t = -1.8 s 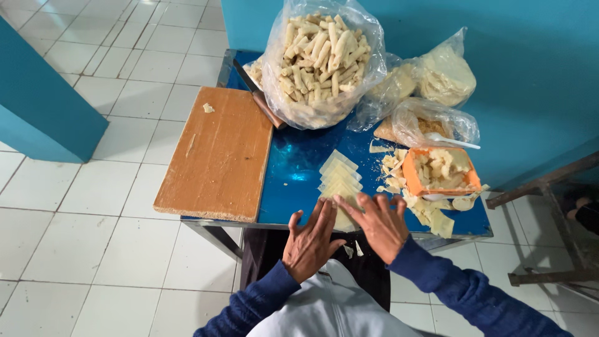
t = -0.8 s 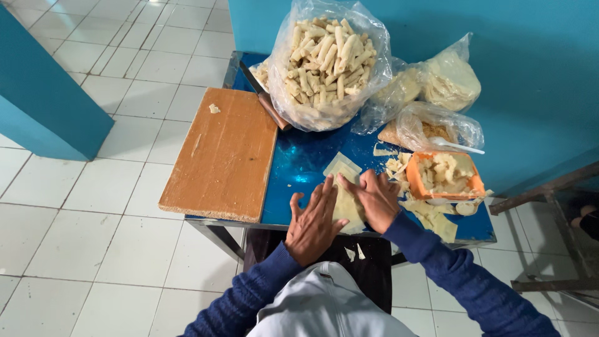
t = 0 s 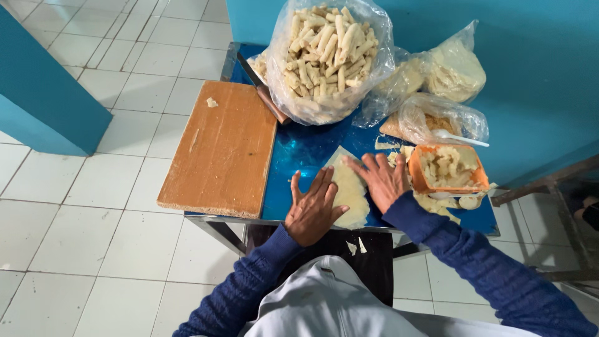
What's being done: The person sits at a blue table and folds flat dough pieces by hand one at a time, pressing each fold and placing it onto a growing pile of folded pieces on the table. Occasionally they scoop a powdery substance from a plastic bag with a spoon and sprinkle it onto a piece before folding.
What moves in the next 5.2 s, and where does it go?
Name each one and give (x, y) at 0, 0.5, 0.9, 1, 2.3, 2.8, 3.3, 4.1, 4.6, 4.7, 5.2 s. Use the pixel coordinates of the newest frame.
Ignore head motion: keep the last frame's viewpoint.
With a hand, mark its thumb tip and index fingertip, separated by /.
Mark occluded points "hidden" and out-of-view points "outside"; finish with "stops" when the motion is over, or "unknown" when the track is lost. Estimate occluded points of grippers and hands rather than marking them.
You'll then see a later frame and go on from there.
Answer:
white plastic spoon: (461, 139) (461, 139) (461, 139) (461, 139) (461, 139) (449, 137) (454, 131) (451, 132) (359, 209) (357, 212) (352, 220)
left hand: (347, 209)/(332, 188) (348, 209)/(333, 188) (349, 208)/(334, 188) (350, 209)/(334, 189) (325, 199)/(319, 186) (326, 218)/(314, 211) (326, 216)/(317, 210) (327, 216)/(321, 214) (328, 214)/(322, 209) (329, 214)/(323, 208) (330, 211)/(324, 203)
right hand: (371, 171)/(340, 150) (368, 170)/(334, 152) (368, 161)/(336, 139) (360, 155)/(327, 136) (487, 176)/(479, 162) (457, 134)/(458, 128) (468, 128)/(466, 125) (458, 129)/(449, 129) (378, 209)/(374, 210) (378, 214)/(373, 214) (379, 235)/(369, 224)

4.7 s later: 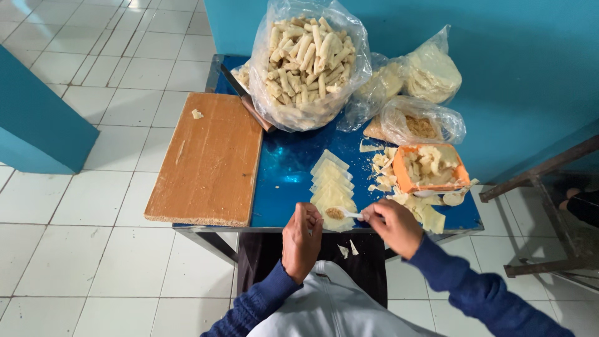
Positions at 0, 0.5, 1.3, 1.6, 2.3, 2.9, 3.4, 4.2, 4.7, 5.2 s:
white plastic spoon: (347, 214) (343, 223) (435, 125) (444, 137) stops
left hand: (320, 218)/(313, 213) (320, 215)/(314, 208) (325, 216)/(319, 207) (332, 228)/(324, 215) (325, 232)/(328, 223) (326, 228)/(330, 220) (328, 231)/(332, 223) (327, 216)/(328, 214) (332, 224)/(330, 217) (330, 214)/(331, 211)
right hand: (368, 215)/(363, 216) (370, 237)/(359, 226) (441, 116)/(445, 126) (358, 233)/(358, 215) (350, 229)/(357, 216) (347, 229)/(344, 216) (337, 232)/(342, 210) (340, 216)/(341, 213) (338, 223)/(338, 216) (339, 214)/(338, 210)

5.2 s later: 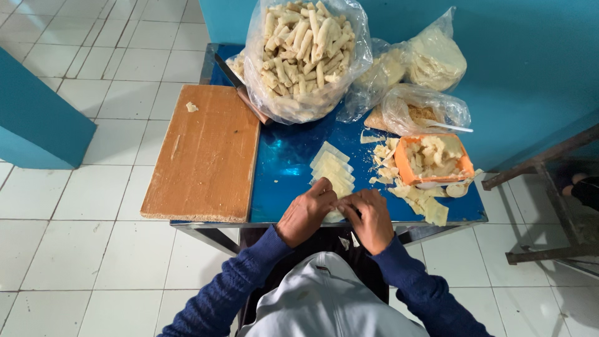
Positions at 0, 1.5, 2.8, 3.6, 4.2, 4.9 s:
white plastic spoon: (448, 126) (448, 126) (438, 123) (429, 123) (408, 149) (346, 203)
thin pale dough wrapper: (337, 204) (337, 187) hidden hidden hidden hidden
left hand: (331, 207)/(332, 204) (330, 224)/(335, 208) (322, 208)/(311, 204) (322, 210)/(315, 204) (323, 209)/(319, 209) (321, 211)/(319, 211)
right hand: (339, 206)/(339, 202) (345, 194)/(343, 183) (442, 123)/(439, 119) (436, 111)/(428, 115) (420, 152)/(413, 146) (370, 207)/(359, 199)

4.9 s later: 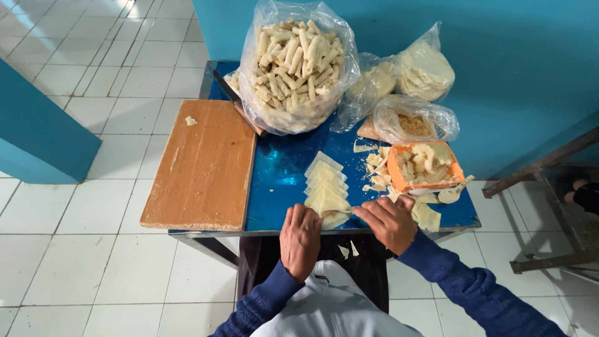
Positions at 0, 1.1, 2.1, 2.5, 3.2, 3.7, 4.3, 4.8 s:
white plastic spoon: (343, 212) (433, 134) stops
left hand: (319, 220)/(316, 220) (319, 220)/(320, 216) (337, 233)/(328, 211) (337, 234)/(335, 210) (325, 213)/(328, 209) (331, 220)/(330, 214) (329, 212)/(329, 207) (327, 212)/(324, 199)
right hand: (368, 215)/(356, 207) (351, 213)/(354, 206) (347, 220)/(343, 211) (348, 217)/(344, 209) (342, 207)/(340, 204) (338, 215)/(337, 207) (337, 215)/(336, 203) (352, 218)/(336, 201)

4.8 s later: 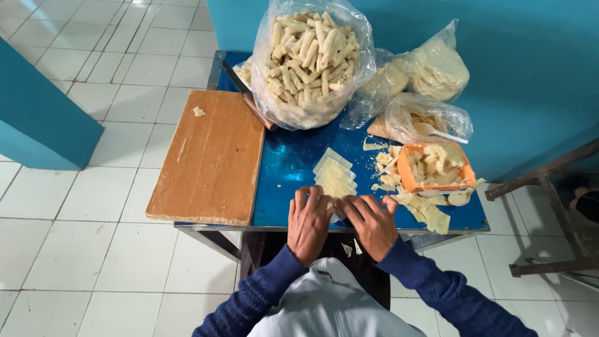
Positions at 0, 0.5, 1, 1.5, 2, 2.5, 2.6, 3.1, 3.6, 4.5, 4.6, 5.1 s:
white plastic spoon: (445, 135) (445, 135) (445, 135) (441, 135) (437, 135) (440, 128) (442, 126) (352, 193) (347, 206) (437, 131) stops
thin pale dough wrapper: (336, 201) (329, 188) (349, 138) hidden hidden hidden hidden hidden hidden hidden hidden hidden
left hand: (332, 209)/(330, 196) (340, 236)/(337, 209) (348, 236)/(345, 208) (349, 239)/(352, 213) (323, 212)/(313, 208) (321, 212)/(321, 210) (322, 211)/(322, 209) (323, 210)/(319, 201) (330, 209)/(322, 194) (331, 222)/(329, 202) (332, 221)/(330, 201) (336, 224)/(334, 203)
right hand: (356, 216)/(341, 199) (354, 189)/(323, 170) (345, 132)/(349, 104) (421, 68)/(412, 63) (442, 128)/(438, 133) (442, 123)/(440, 118) (450, 124)/(447, 120) (368, 193)/(365, 190) (374, 210)/(361, 204) (373, 196)/(369, 192) (360, 208)/(361, 199) (357, 208)/(357, 203)

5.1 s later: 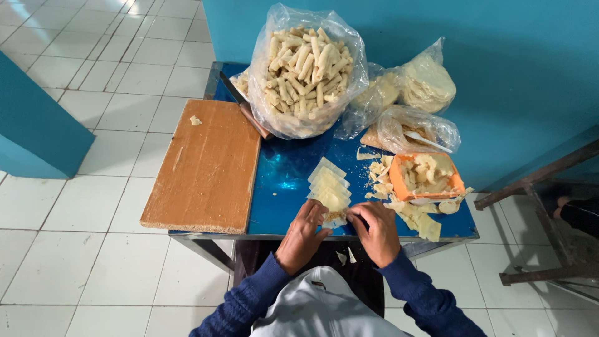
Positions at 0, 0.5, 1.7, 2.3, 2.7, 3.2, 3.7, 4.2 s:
thin pale dough wrapper: (334, 214) (333, 215) (331, 210) (332, 205) (329, 205) (333, 199) (326, 192) (354, 117)
left hand: (330, 233)/(328, 212) (332, 235)/(329, 212) (328, 212)/(325, 212) (326, 206)/(325, 205) (329, 213)/(328, 204) (327, 204)/(324, 197) (332, 231)/(331, 210) (343, 235)/(336, 206)
right hand: (351, 216)/(350, 212) (347, 218)/(345, 214) (336, 216)/(338, 209) (334, 212)/(336, 203) (333, 209)/(334, 200) (349, 211)/(337, 197) (342, 192)/(326, 175) (358, 117)/(360, 95)

